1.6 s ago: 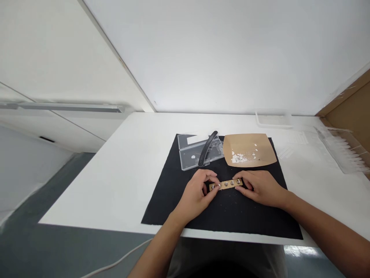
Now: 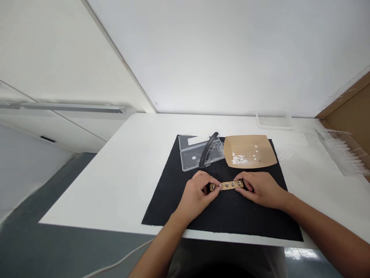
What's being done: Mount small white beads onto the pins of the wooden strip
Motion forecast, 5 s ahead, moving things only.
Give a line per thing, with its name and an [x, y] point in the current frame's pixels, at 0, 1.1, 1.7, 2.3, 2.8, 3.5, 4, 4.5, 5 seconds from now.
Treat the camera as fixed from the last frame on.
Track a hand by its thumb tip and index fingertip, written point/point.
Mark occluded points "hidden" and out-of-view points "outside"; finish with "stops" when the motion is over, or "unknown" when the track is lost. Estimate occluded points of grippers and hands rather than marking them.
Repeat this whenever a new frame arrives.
black curved nail file: [206, 148] [206, 148] [206, 148] [206, 148] [207, 139] [209, 141] [208, 141] [206, 142] hidden
left hand: [219, 186]/[221, 186] [219, 185]/[212, 178] [210, 139]/[207, 135] [207, 141]/[212, 136] [209, 143]/[208, 141] [214, 151]/[215, 146] [212, 150]/[212, 149] stops
right hand: [238, 189]/[236, 183] [242, 191]/[245, 186] [243, 191]/[246, 187] [248, 193]/[245, 186] [265, 156]/[256, 151] [251, 170]/[249, 164] [253, 169]/[250, 165] [255, 167]/[253, 165] [256, 167]/[254, 164]

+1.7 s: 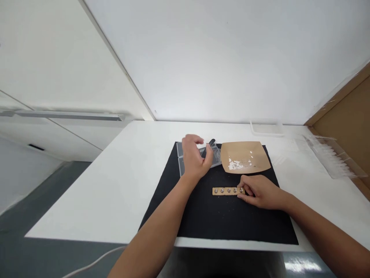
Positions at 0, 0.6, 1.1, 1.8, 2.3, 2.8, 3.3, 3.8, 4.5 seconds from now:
black curved nail file: [206, 151] [206, 151] [206, 147] [207, 148] [206, 148] [205, 149] hidden hidden [200, 156]
left hand: [209, 146]/[206, 143] [205, 148]/[210, 143] [207, 150]/[206, 148] [212, 157]/[213, 153] [210, 157]/[210, 155] [208, 158]/[209, 157] [210, 156]/[209, 158] [214, 156]/[213, 158] [233, 162]/[238, 159]
right hand: [241, 197]/[244, 193] [246, 199]/[242, 191] [260, 162]/[252, 157] [248, 176]/[245, 170] [250, 174]/[247, 171] [251, 173]/[250, 171] [253, 172]/[251, 170] [254, 172]/[251, 170] [248, 172]/[246, 170]

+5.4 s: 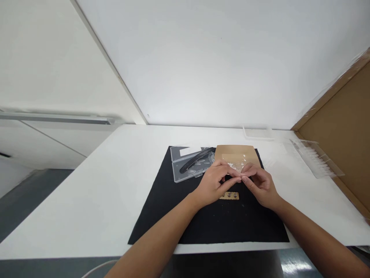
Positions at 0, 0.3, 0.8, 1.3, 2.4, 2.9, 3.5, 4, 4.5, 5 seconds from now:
black curved nail file: [195, 160] [195, 160] [195, 160] [195, 160] [199, 155] [200, 154] [203, 151] [226, 160] [229, 161] [230, 160]
small clear nail tip: [241, 177] [242, 177] [241, 179] [243, 182] [248, 165] [248, 163] [247, 164] [239, 157] stops
left hand: [240, 180]/[241, 179] [241, 181]/[242, 180] [240, 182]/[242, 182] [242, 185]/[245, 186] [200, 158]/[195, 156] [198, 159]/[195, 157] [201, 154]/[200, 152] [224, 163]/[226, 159] [227, 165]/[229, 160] [228, 164]/[230, 162]
right hand: [244, 179]/[244, 179] [245, 180]/[244, 180] [244, 184]/[243, 184] [245, 184]/[247, 186] [251, 167]/[252, 164] [250, 166]/[249, 165] [249, 167]/[248, 167] [242, 159]/[242, 162] [241, 159]/[242, 162] [239, 159]/[241, 164]

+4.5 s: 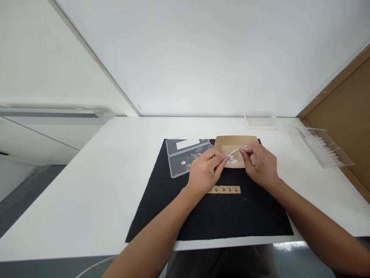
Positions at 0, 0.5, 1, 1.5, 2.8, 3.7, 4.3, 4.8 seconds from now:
small clear nail tip: [240, 150] [238, 150] [237, 150] [234, 153] [240, 150] [236, 153] [237, 149] [231, 154]
right hand: [242, 151]/[244, 155] [240, 151]/[243, 156] [237, 152]/[240, 155] [237, 151]/[240, 157] [242, 152]/[242, 155] [238, 153]/[240, 159] [237, 153]/[241, 159] [234, 156]/[237, 161]

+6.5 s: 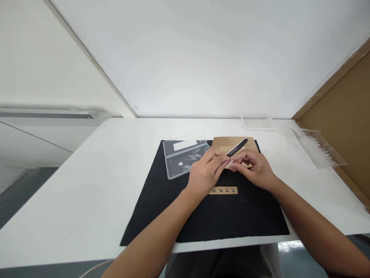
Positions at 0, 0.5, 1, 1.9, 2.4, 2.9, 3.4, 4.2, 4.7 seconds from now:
small clear nail tip: [230, 164] [230, 161] [231, 162] [233, 163] [237, 158] [244, 152] [244, 150] [239, 146] [232, 151]
left hand: [227, 161]/[229, 159] [227, 162]/[230, 160] [228, 162]/[232, 160] [229, 164]/[231, 163] [223, 160]/[226, 160] [222, 158]/[227, 155] [225, 158]/[224, 152] [229, 158]/[231, 155] [228, 158]/[231, 155]
right hand: [232, 166]/[232, 162] [234, 165]/[231, 162] [239, 165]/[231, 163] [236, 163]/[235, 164] [240, 158]/[241, 161] [244, 153]/[246, 156] [244, 152]/[246, 155] [238, 148]/[241, 153] [235, 150]/[238, 157]

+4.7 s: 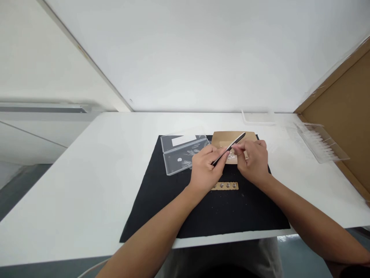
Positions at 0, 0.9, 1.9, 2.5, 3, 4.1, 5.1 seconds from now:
black curved nail file: [228, 148] [225, 149] [225, 148] [213, 143] [206, 145] [212, 139] [212, 139]
small clear nail tip: [233, 146] [230, 146] [231, 144] [236, 150] [232, 159] [235, 161] [231, 167]
left hand: [229, 153]/[231, 151] [227, 152]/[231, 151] [226, 151]/[229, 161] [213, 146]/[214, 139] [205, 145]/[206, 145] [236, 162]/[233, 162] [233, 170]/[217, 156]
right hand: [235, 145]/[239, 153] [234, 145]/[237, 152] [234, 144]/[236, 152] [237, 149]/[245, 154] [233, 158]/[243, 166] [239, 165]/[238, 172] [228, 170]/[232, 164]

